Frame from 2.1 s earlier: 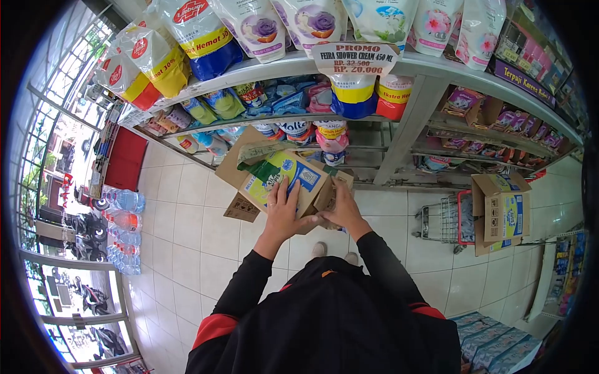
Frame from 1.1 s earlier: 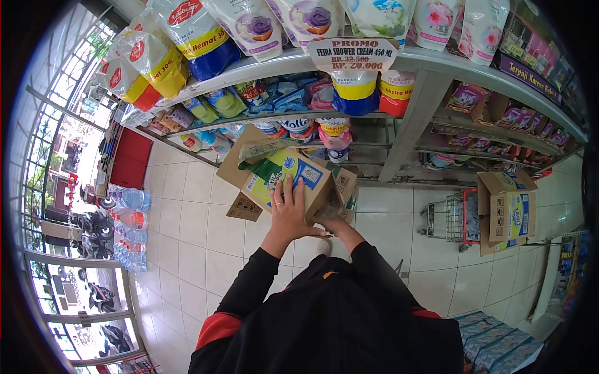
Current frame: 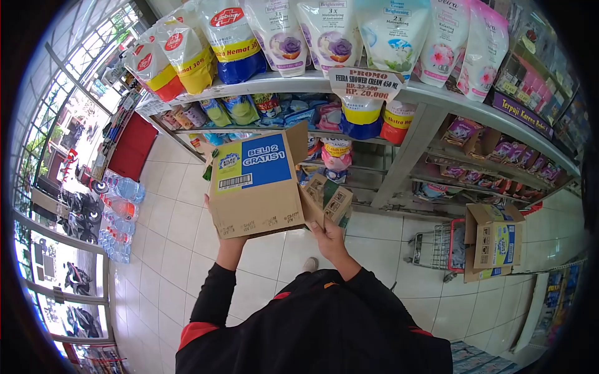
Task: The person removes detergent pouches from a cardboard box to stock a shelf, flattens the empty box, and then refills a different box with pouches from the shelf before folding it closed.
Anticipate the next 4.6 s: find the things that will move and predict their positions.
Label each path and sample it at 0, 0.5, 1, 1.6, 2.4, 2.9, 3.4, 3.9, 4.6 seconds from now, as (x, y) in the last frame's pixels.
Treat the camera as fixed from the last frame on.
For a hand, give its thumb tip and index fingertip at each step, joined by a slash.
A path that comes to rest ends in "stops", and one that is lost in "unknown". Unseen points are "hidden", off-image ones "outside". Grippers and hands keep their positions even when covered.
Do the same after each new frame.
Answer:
large open cardboard box with blue and yellow label: (260, 182) (309, 197) (323, 213) (327, 216) (393, 233) (502, 243) (508, 229) (494, 242) (498, 239)
left hand: (253, 208)/(239, 190) (279, 236)/(277, 204) (307, 255)/(317, 234) (280, 231)/(246, 211) (351, 188)/(350, 173) (439, 206)/(440, 177) (401, 224)/(400, 213) (352, 243)/(347, 237) (315, 259)/(310, 253)
right hand: (313, 222)/(310, 215) (354, 219)/(354, 211) (398, 231)/(388, 227) (370, 240)/(377, 240) (413, 270)/(425, 267) (486, 298)/(490, 297) (507, 258)/(506, 260) (485, 271)/(480, 281) (489, 269)/(486, 274)

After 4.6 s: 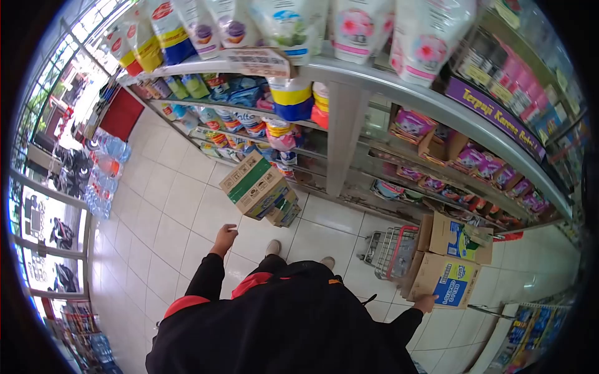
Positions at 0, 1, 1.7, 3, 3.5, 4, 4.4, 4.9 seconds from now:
large open cardboard box with blue and yellow label: (451, 262) (439, 253) stops
small cardboard box of detergent pouches: (255, 185) (256, 187) (251, 182) (237, 185) (236, 180) (237, 185) stops
strip of green packing tape: (249, 180) (250, 184) (246, 175) (235, 181) (232, 176) (234, 181) (233, 184) (236, 186)
left hand: (236, 233)/(235, 227) (232, 195)/(241, 205) (223, 183)/(230, 193) (237, 185)/(229, 159) stops
right hand: (434, 293)/(431, 297) (266, 176)/(281, 167) (275, 173)/(288, 175) (255, 182)/(265, 173) (256, 174)/(262, 165) (252, 193)/(260, 184) (249, 195)/(253, 185) (250, 190)/(254, 181)

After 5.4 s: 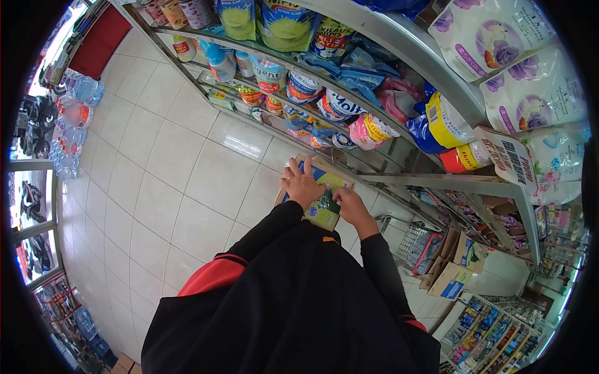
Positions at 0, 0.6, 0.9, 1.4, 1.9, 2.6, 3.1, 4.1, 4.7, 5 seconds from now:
small cardboard box of detergent pouches: (317, 194) (316, 194) (319, 196) (320, 194) (322, 194) (324, 190) (333, 189) (329, 184) (342, 190) (338, 191)
strip of green packing tape: (328, 201) (327, 201) (329, 202) (325, 200) (333, 207) (349, 203) (319, 184) (394, 213) (402, 215) (381, 213)
left hand: (328, 187)/(309, 157) (329, 186)/(310, 155) (331, 187)/(311, 157) (328, 183)/(310, 155) (330, 182)/(311, 154) (327, 175)/(306, 146) (307, 192)/(306, 161) (303, 180)/(303, 155) (322, 172)/(307, 164) (328, 189)/(323, 175)
right hand: (341, 203)/(339, 196) (331, 201)/(339, 197) (332, 204)/(339, 201) (329, 202)/(336, 199) (338, 211)/(342, 208) (362, 198)/(362, 198) (331, 176)/(330, 178) (440, 219)/(437, 220) (443, 218)/(443, 224) (425, 253)/(426, 256)

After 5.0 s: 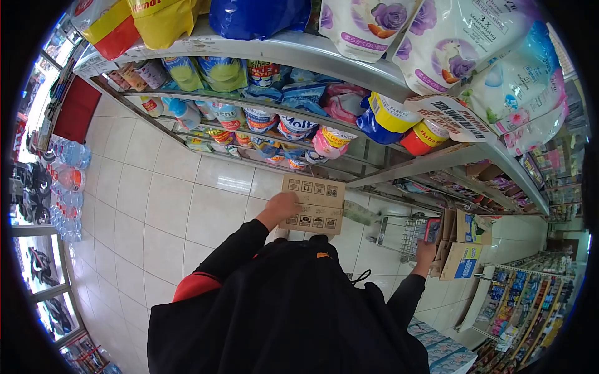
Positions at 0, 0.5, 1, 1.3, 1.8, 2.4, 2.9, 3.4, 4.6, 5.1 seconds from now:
green Kilau Nipis pouch bundle: hidden hidden (322, 214) (322, 214) (322, 214) (322, 214) (319, 219) (321, 223) (205, 244) (299, 62)
left hand: (300, 204)/(294, 192) (307, 232)/(298, 229) (309, 234)/(276, 198) (314, 216)/(276, 184) (309, 213)/(284, 184) (296, 201)/(289, 175) (295, 204)/(286, 185) (291, 194)/(279, 180) (268, 195)/(267, 166) (197, 219)/(196, 207)
right hand: (419, 241)/(422, 243) (338, 210)/(344, 207) (317, 221)/(349, 190) (329, 219)/(362, 190) (359, 215)/(359, 210) (348, 218)/(355, 220) (327, 203)/(335, 191) (351, 206)/(360, 200) (292, 235)/(291, 194) (315, 52)/(326, 40)

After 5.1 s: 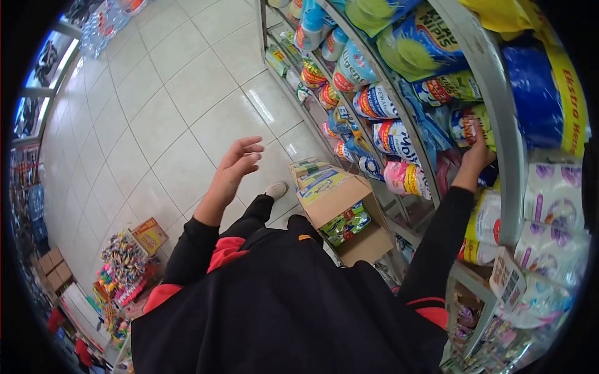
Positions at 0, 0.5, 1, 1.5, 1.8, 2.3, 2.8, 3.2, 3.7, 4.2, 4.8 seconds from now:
green Kilau Nipis pouch bundle: hidden hidden hidden hidden hidden (349, 222) (352, 225) (353, 228) (383, 243) (379, 260) (371, 249)
left hand: (253, 156)/(258, 140) (240, 158)/(242, 144) (252, 160)/(254, 148) (248, 165)/(250, 152) (250, 164)/(254, 150) (262, 175)/(269, 158) (263, 177)/(270, 162) (264, 174)/(271, 157) (321, 182)/(329, 168) (388, 248)/(390, 235) (368, 212)/(379, 218)
right hand: (477, 122)/(489, 121) (487, 114)/(497, 112) (465, 104)/(478, 101) (464, 100)/(477, 97) (413, 212)/(411, 206) (327, 218)/(329, 230) (334, 221)/(332, 229) (341, 224)/(340, 225) (394, 269)/(392, 265) (420, 265)/(410, 268) (401, 263)/(398, 249)

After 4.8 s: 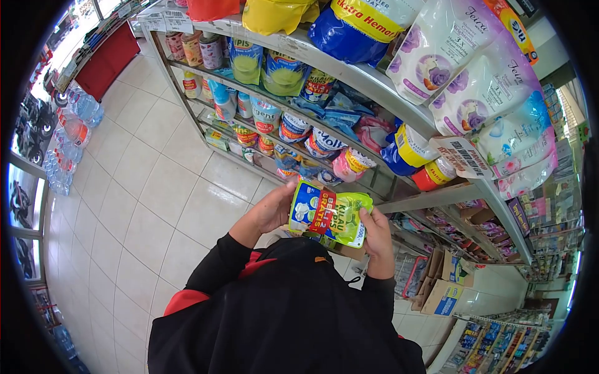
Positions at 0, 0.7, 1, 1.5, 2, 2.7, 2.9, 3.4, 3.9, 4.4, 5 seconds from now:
green Kilau Nipis pouch bundle: (330, 213) (339, 211) (346, 224) (354, 231) (348, 235) (351, 234) (334, 226) (328, 223) (363, 123) (363, 90) hidden
left hand: (293, 180)/(314, 186) (313, 228)/(311, 187) (319, 245)/(319, 210) (324, 254)/(338, 222) (322, 231)/(329, 226) (313, 225)/(320, 223) (299, 208)/(310, 205) (298, 208)/(324, 210) (268, 209)/(273, 204) (222, 219)/(226, 214) (220, 221)/(222, 218)
right hand: (362, 210)/(354, 204) (384, 236)/(378, 201) (378, 233)/(382, 205) (372, 226)/(377, 206) (360, 227)/(355, 211) (375, 233)/(373, 212) (368, 239)/(380, 218) (337, 238)/(365, 209) (354, 126)/(368, 114) (358, 95)/(364, 88) (355, 70)/(362, 66)

